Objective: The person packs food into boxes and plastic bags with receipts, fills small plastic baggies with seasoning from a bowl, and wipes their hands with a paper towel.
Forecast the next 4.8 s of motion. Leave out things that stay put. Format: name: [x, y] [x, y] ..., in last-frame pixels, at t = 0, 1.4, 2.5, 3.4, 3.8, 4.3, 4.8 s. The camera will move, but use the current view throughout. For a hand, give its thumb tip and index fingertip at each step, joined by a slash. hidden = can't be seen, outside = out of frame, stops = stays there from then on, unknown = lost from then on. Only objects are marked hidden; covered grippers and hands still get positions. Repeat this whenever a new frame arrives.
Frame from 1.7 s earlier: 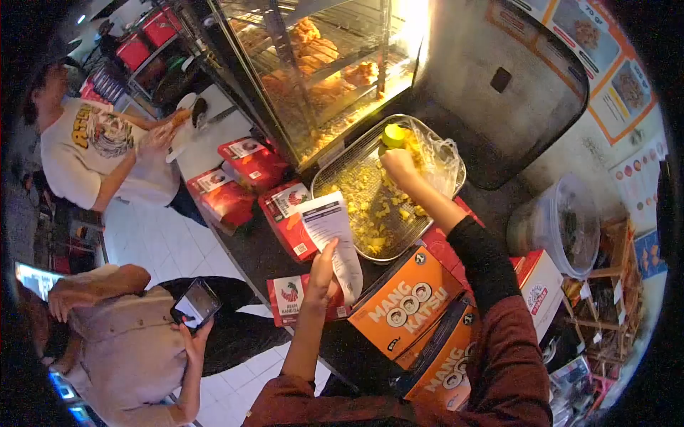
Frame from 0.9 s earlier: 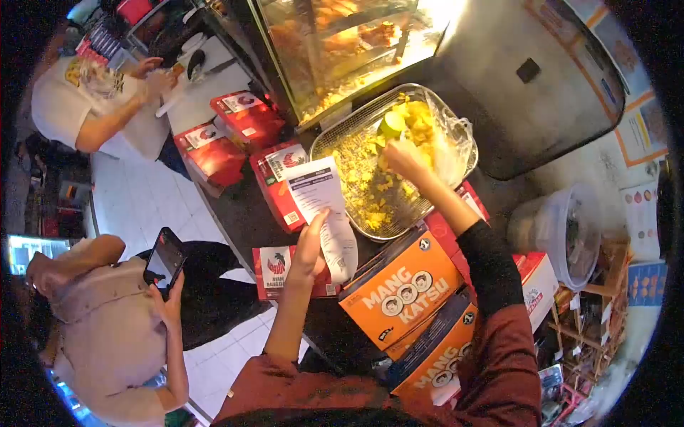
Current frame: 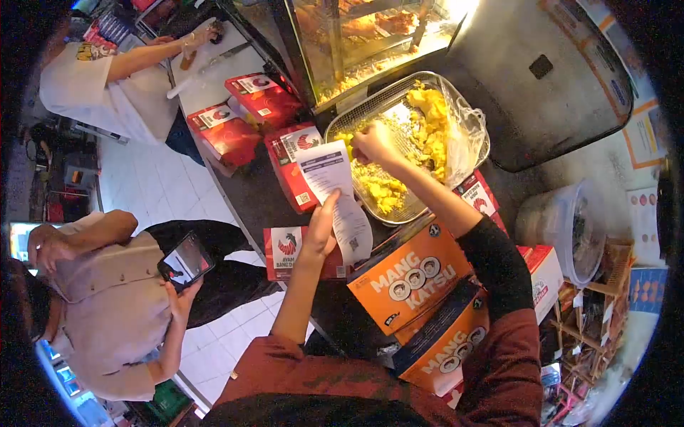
lime green scoop: [345, 142] [447, 162] [464, 398] [487, 313] [425, 112] [400, 126] [400, 126]
printed order receipt with QR code: [337, 196] [290, 360] [475, 415] outside outside [460, 419] [476, 386]
white and red chicken takeaway box: hidden [446, 418] [471, 398] [453, 380] stops
portion of yellow scrambled egg: [344, 139] [491, 206] [471, 419] hidden hidden hidden hidden
left hand: [336, 190]/[347, 190] [279, 337]/[305, 322] [484, 407]/[481, 404] [392, 419]/[417, 404] [330, 410]/[404, 404] [443, 418]/[439, 413] [464, 394]/[461, 379]
right hand: [354, 136]/[355, 149] [539, 227]/[529, 235] outside [514, 409]/[504, 404] [480, 192]/[473, 176] [524, 390]/[529, 383] [611, 369]/[614, 367]

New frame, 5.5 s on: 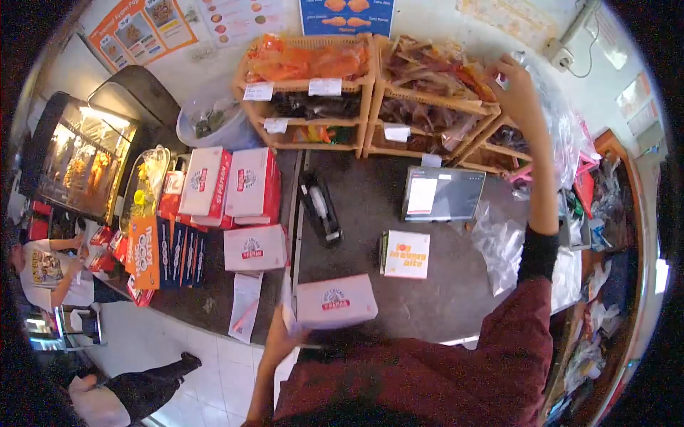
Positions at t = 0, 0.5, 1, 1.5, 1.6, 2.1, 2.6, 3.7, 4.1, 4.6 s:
printed order receipt with QR code: [289, 316] [270, 291] [354, 331] [442, 290] [442, 290] [440, 289] [446, 276] stops
white and red chicken takeaway box: [336, 301] [336, 292] [315, 290] [315, 290] [315, 290] [315, 290] [325, 291] [338, 303] [342, 310] [341, 311]
brown sauce sachet: [494, 79] [339, 327] hidden hidden hidden hidden hidden hidden hidden hidden
left hand: [310, 329]/[285, 303] [282, 302]/[278, 280] [363, 354]/[372, 343] [437, 312]/[440, 286] [439, 311]/[438, 282] [437, 310]/[436, 284] [312, 304]/[299, 293] [331, 335]/[341, 317] [341, 344]/[347, 327] [340, 342]/[347, 328]
right hand: [489, 77]/[492, 71] [354, 332]/[356, 323] [363, 367]/[360, 356] [448, 304]/[462, 299] [451, 295]/[463, 289] [442, 309]/[447, 311] [364, 303]/[371, 287] [366, 332]/[351, 315] stops

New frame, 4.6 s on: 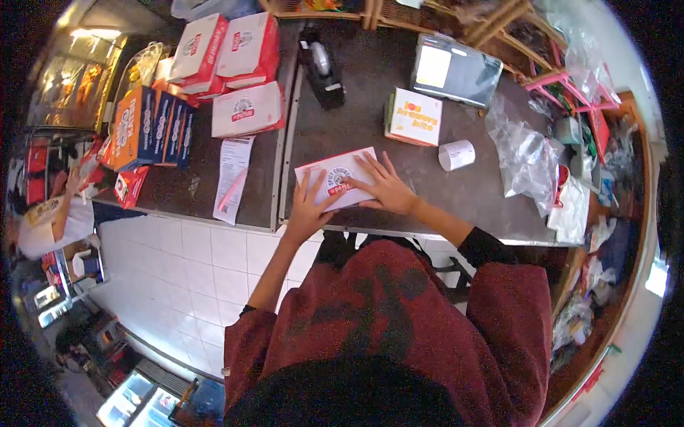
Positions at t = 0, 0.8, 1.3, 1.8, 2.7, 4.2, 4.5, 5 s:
white and red chicken takeaway box: [339, 179] [339, 183] [339, 183] [337, 180] [443, 209] [532, 228] stops
left hand: [335, 213]/[344, 191] [339, 215]/[342, 193] [341, 217]/[339, 194] [340, 212]/[332, 186] [445, 232]/[446, 216] [526, 178]/[526, 171] [569, 227]/[576, 196] [530, 203]/[526, 192]
right hand: [363, 206]/[346, 179] [328, 74]/[333, 70] [334, 96]/[340, 94] [349, 193]/[360, 180] [452, 234]/[454, 197] [603, 227]/[602, 227] [623, 228]/[612, 218] [592, 205]/[584, 210]

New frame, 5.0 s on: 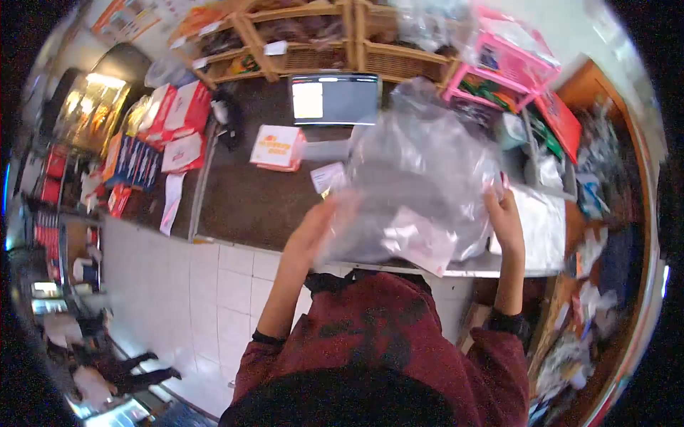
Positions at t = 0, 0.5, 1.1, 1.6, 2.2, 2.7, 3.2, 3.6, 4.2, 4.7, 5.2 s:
white and red chicken takeaway box: [419, 240] [419, 240] [419, 240] [419, 240] [419, 240] [419, 240] [424, 235] [515, 225] [412, 243] [405, 241] [380, 242]
clear plastic carrier bag: [411, 192] [315, 224] [284, 249] [363, 240] [397, 198] [436, 221] [414, 186] [463, 225] [426, 222] [410, 204] [377, 191]
left hand: [333, 196]/[344, 188] [322, 238]/[328, 236] [252, 255]/[238, 275] [338, 269]/[332, 225] [320, 230]/[311, 219] [402, 230]/[398, 210] [370, 173]/[365, 171] [446, 192]/[447, 195] [388, 219]/[386, 215] [410, 234]/[415, 213] [346, 186]/[346, 178]
right hand: [483, 187]/[477, 201] [383, 215]/[387, 200] [454, 241]/[469, 240] [442, 205]/[454, 217] [486, 172]/[476, 169] [479, 182]/[474, 179] [417, 263]/[420, 215] [504, 276]/[549, 200] [410, 270]/[397, 225] [395, 256]/[388, 232] [385, 245]/[370, 225]

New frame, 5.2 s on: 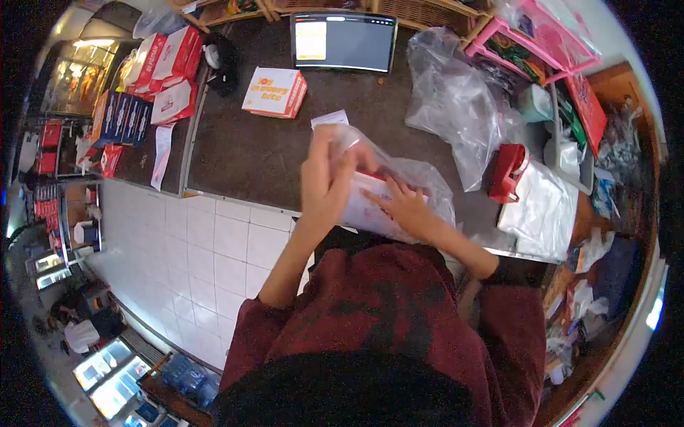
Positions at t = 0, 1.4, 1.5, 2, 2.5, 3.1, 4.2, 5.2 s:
white and red chicken takeaway box: [383, 205] [359, 192] [359, 192] [359, 192] [359, 192] [359, 192] [359, 192] [373, 197]
clear plastic carrier bag: [390, 184] [375, 171] [377, 166] [403, 155] [400, 154] [391, 164] [343, 211] [376, 186]
small clear plastic glove: hidden [584, 145] [576, 152] [573, 162] [575, 153] [603, 158] [423, 205] hidden
left hand: [346, 147]/[347, 136] [277, 140]/[256, 130] [286, 124]/[268, 113] [333, 95]/[330, 92] [313, 108]/[314, 108] [281, 146]/[283, 136] [268, 214]/[239, 199] [368, 209]/[365, 188]
right hand: [388, 210]/[373, 186] [569, 107]/[572, 106] [576, 136]/[580, 142] [562, 158]/[564, 160] [577, 152]/[585, 160] [614, 158]/[614, 162] [446, 226]/[444, 215] [412, 225]/[405, 198]

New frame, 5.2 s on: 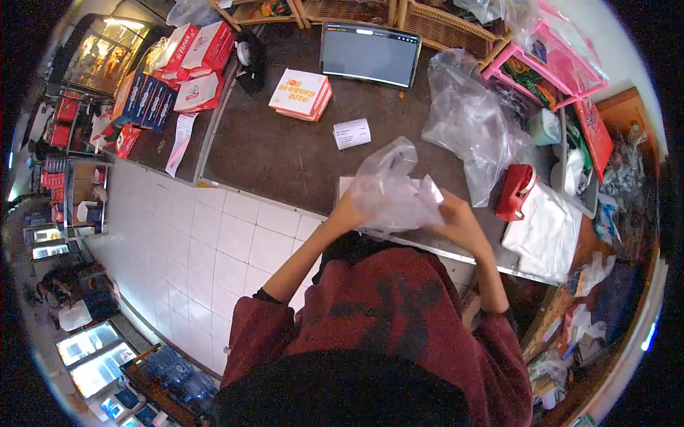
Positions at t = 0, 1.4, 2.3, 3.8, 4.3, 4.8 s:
white and red chicken takeaway box: [387, 203] [389, 171] [407, 193] [395, 199] stops
clear plastic carrier bag: [392, 190] [377, 160] [407, 182] [411, 191] [401, 176] [392, 176]
left hand: [382, 212]/[380, 192] [353, 192]/[389, 178] [397, 187]/[399, 155] [399, 194]/[405, 176] [391, 184]/[390, 175] [399, 186]/[385, 180]
right hand: [424, 228]/[418, 202] [398, 151]/[400, 131] [399, 195]/[396, 164] [430, 189]/[430, 179] [413, 200]/[413, 191] [400, 195]/[408, 190]

